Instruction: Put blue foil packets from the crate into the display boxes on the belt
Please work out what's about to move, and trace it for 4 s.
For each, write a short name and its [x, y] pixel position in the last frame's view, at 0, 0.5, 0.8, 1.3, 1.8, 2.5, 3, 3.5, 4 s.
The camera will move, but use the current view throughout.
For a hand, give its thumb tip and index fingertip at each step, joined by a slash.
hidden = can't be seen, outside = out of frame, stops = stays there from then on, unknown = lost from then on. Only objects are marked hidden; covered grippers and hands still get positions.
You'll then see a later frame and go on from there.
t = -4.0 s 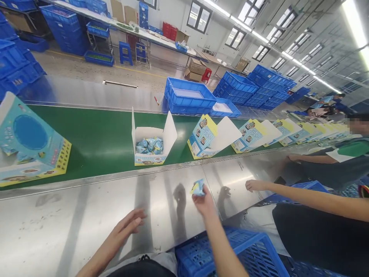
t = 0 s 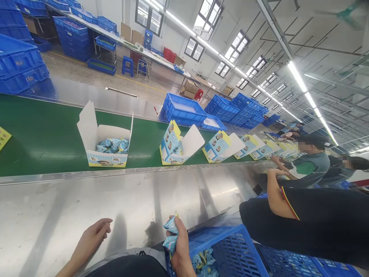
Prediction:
blue foil packet: hidden [173, 227] [186, 221] [211, 207] [210, 203] [202, 199] [197, 196] [204, 194] [214, 191]
blue foil packet: hidden [174, 245] [186, 237] [209, 218] [210, 215] [211, 212] [235, 194] [232, 195] [235, 191]
left hand: [112, 221]/[113, 223] [125, 213]/[123, 218] [134, 212]/[131, 215] [145, 208]/[142, 210] [158, 202]/[154, 206] unknown

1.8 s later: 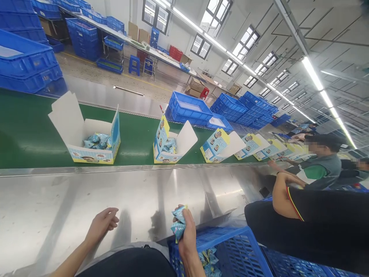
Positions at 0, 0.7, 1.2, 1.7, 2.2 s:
blue foil packet: [180, 215] [174, 207] [170, 203] [181, 201] [194, 197]
blue foil packet: [178, 230] [181, 226] [217, 203] [214, 205] [221, 198]
right hand: [182, 208]/[176, 208] [175, 228]/[173, 210] [209, 195]/[208, 200] [207, 200]/[205, 204] [215, 197]/[213, 200]

